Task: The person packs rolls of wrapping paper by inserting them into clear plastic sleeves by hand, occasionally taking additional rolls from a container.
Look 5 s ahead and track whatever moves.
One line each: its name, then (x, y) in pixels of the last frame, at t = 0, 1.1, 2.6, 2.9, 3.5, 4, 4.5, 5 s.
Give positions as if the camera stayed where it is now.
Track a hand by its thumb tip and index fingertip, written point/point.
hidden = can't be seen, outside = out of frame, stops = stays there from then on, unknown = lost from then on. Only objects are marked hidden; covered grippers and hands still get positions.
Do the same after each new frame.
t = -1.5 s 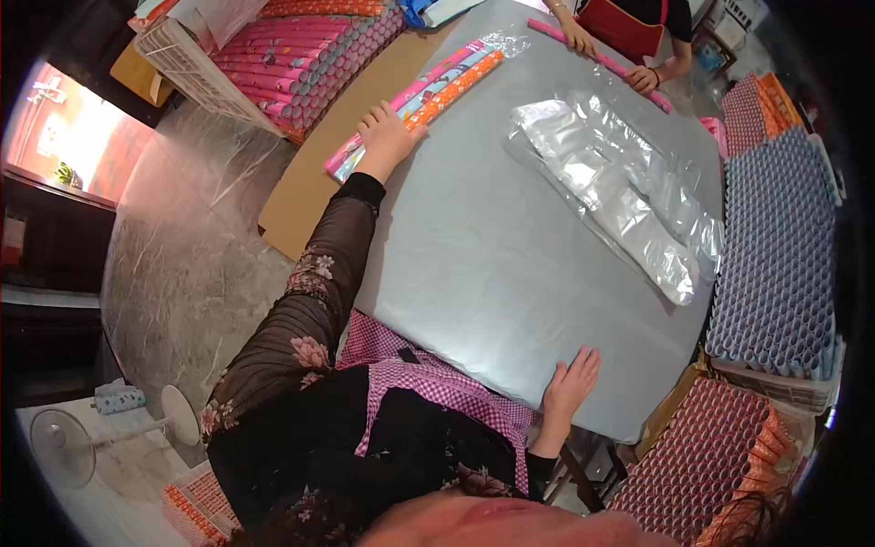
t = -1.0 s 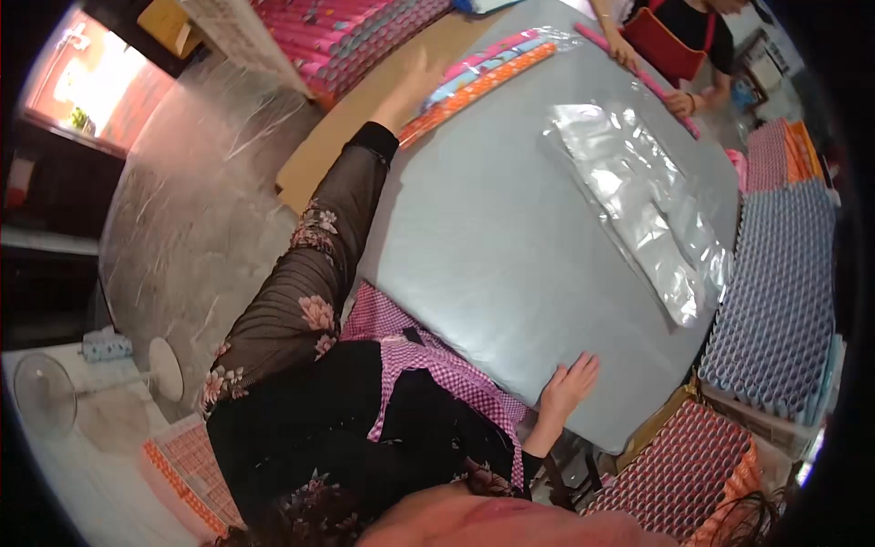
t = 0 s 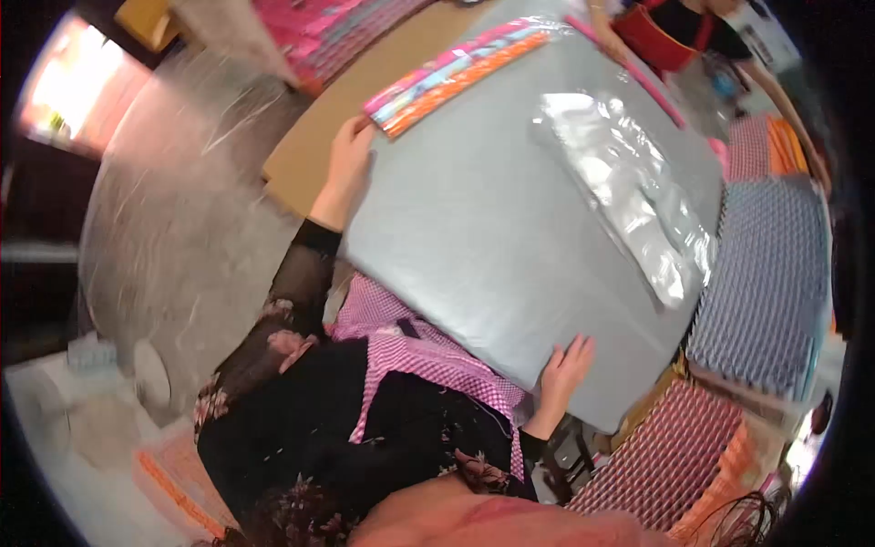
left hand: (374, 127)/(374, 116) (368, 133)/(368, 124) (366, 132)/(367, 122) (363, 132)/(365, 122) (365, 137)/(367, 125) (367, 138)/(371, 127) (368, 140)/(369, 128) (358, 144)/(359, 128)

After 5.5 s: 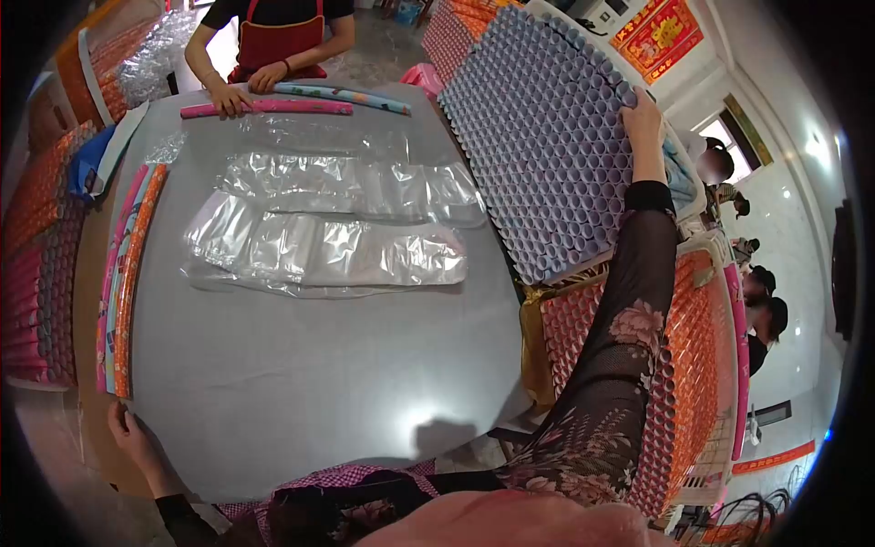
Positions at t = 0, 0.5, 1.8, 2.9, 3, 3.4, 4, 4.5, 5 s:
light blue patterned wrapping paper roll: (626, 96) (639, 110) (635, 126) (312, 455) (318, 460) (349, 448) (399, 433) (395, 416) (382, 400)
left hand: (125, 414)/(115, 401) (123, 413)/(114, 399) (124, 408)/(116, 394) (199, 469)/(200, 449) (215, 491)/(210, 468) (245, 539)/(222, 509) outside outside outside/(170, 531)
right hand: (628, 104)/(633, 89) (634, 113)/(642, 101) (598, 110)/(601, 89) (535, 433)/(514, 432) (528, 448)/(525, 437) (527, 425)/(519, 400) (487, 389)/(472, 381) (470, 379)/(456, 376) (457, 378)/(441, 381)

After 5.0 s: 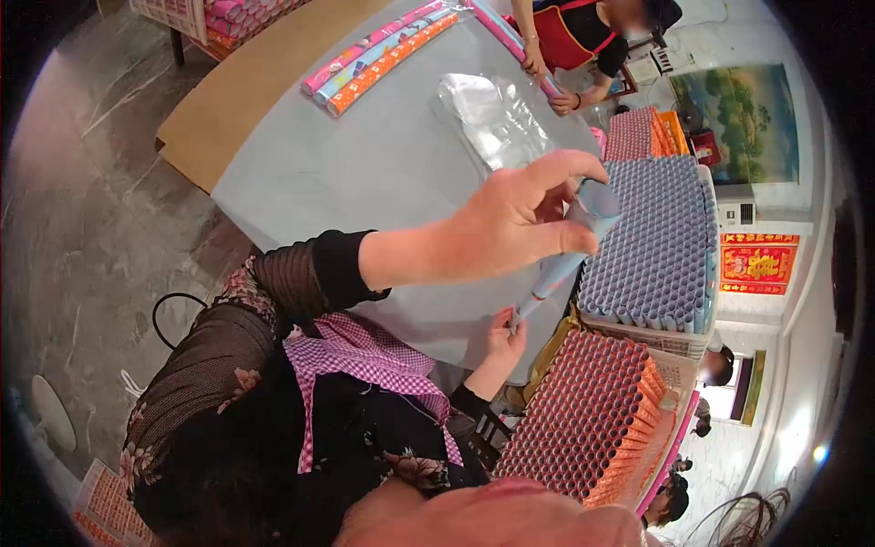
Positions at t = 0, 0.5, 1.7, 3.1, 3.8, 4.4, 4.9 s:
light blue patterned wrapping paper roll: (563, 263) (560, 255) (539, 249) (508, 230) (483, 235) (492, 269) (476, 269)
left hand: (586, 243)/(595, 184) (590, 209)/(617, 169) (556, 180)/(550, 166) (469, 180)/(465, 125) (468, 171)/(485, 172) (423, 212)/(435, 198) (432, 237)/(419, 221)
right hand: (524, 316)/(516, 309) (523, 314)/(510, 307) (523, 320)/(512, 312) (530, 327)/(523, 315) (530, 328)/(523, 320) (493, 292)/(531, 279) (474, 283)/(487, 259)

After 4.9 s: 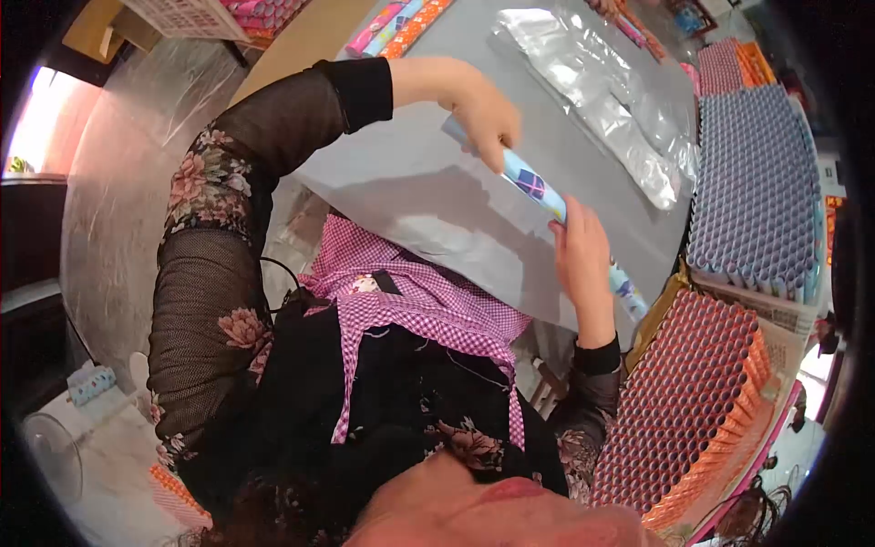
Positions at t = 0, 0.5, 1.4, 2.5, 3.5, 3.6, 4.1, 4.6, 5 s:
light blue patterned wrapping paper roll: (554, 205) (569, 212) (614, 168) (597, 213) (577, 212) (569, 209) (552, 214) (574, 241) (573, 242)
left hand: (494, 169)/(482, 155) (544, 150)/(559, 112) (530, 75)/(534, 72) (495, 213)/(517, 190) (449, 196)/(469, 176) (441, 197)/(460, 180) (415, 210)/(432, 202) (415, 235)/(424, 228) (401, 229)/(417, 223)
right hand: (558, 224)/(568, 193) (577, 247)/(561, 233) (613, 212)/(603, 202) (623, 207)/(617, 201) (610, 236)/(598, 231) (604, 243)/(596, 237) (622, 240)/(649, 228) (661, 256)/(669, 250) (672, 260)/(672, 254)

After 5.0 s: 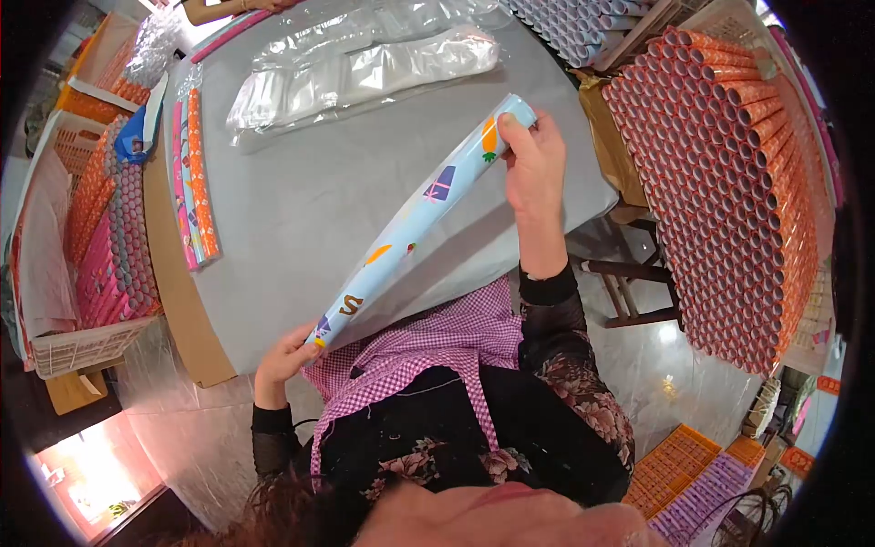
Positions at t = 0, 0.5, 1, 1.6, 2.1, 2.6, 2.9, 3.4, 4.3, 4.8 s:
light blue patterned wrapping paper roll: (414, 222) (396, 232) (342, 220) (362, 201) (379, 245) (374, 248) (323, 219) (284, 224) (318, 185) (320, 192)
left hand: (317, 349)/(329, 327) (302, 358)/(318, 341) (257, 303)/(260, 276) (270, 294)/(277, 268) (283, 345)/(294, 316) (288, 347)/(303, 322) (264, 333)/(274, 304) (239, 287)/(235, 266) (250, 284)/(241, 263) (249, 298)/(238, 276)
right hand: (504, 115)/(509, 104) (515, 115)/(491, 102) (483, 155)/(478, 104) (507, 152)/(513, 89) (533, 151)/(522, 100) (533, 118)/(487, 76) (450, 72)/(403, 39) (380, 165)/(359, 99) (515, 53)/(427, 65) (444, 56)/(420, 67)

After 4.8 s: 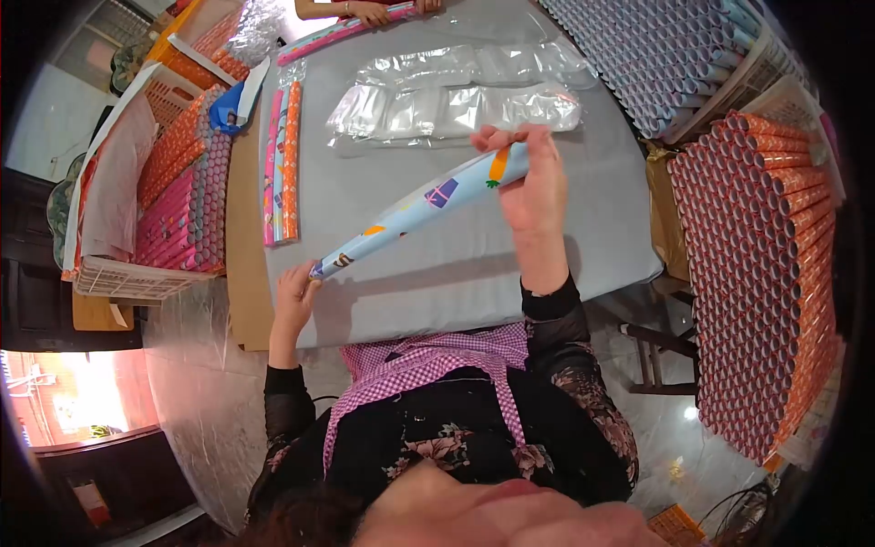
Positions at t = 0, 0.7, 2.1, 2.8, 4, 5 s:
light blue patterned wrapping paper roll: (412, 212) (421, 210) (422, 241) (431, 229) stops
right hand: (535, 127)/(514, 132) (516, 131)/(515, 129) (491, 236)/(480, 216) (510, 224)/(500, 208) (511, 220)/(502, 202) (514, 220)/(505, 200)

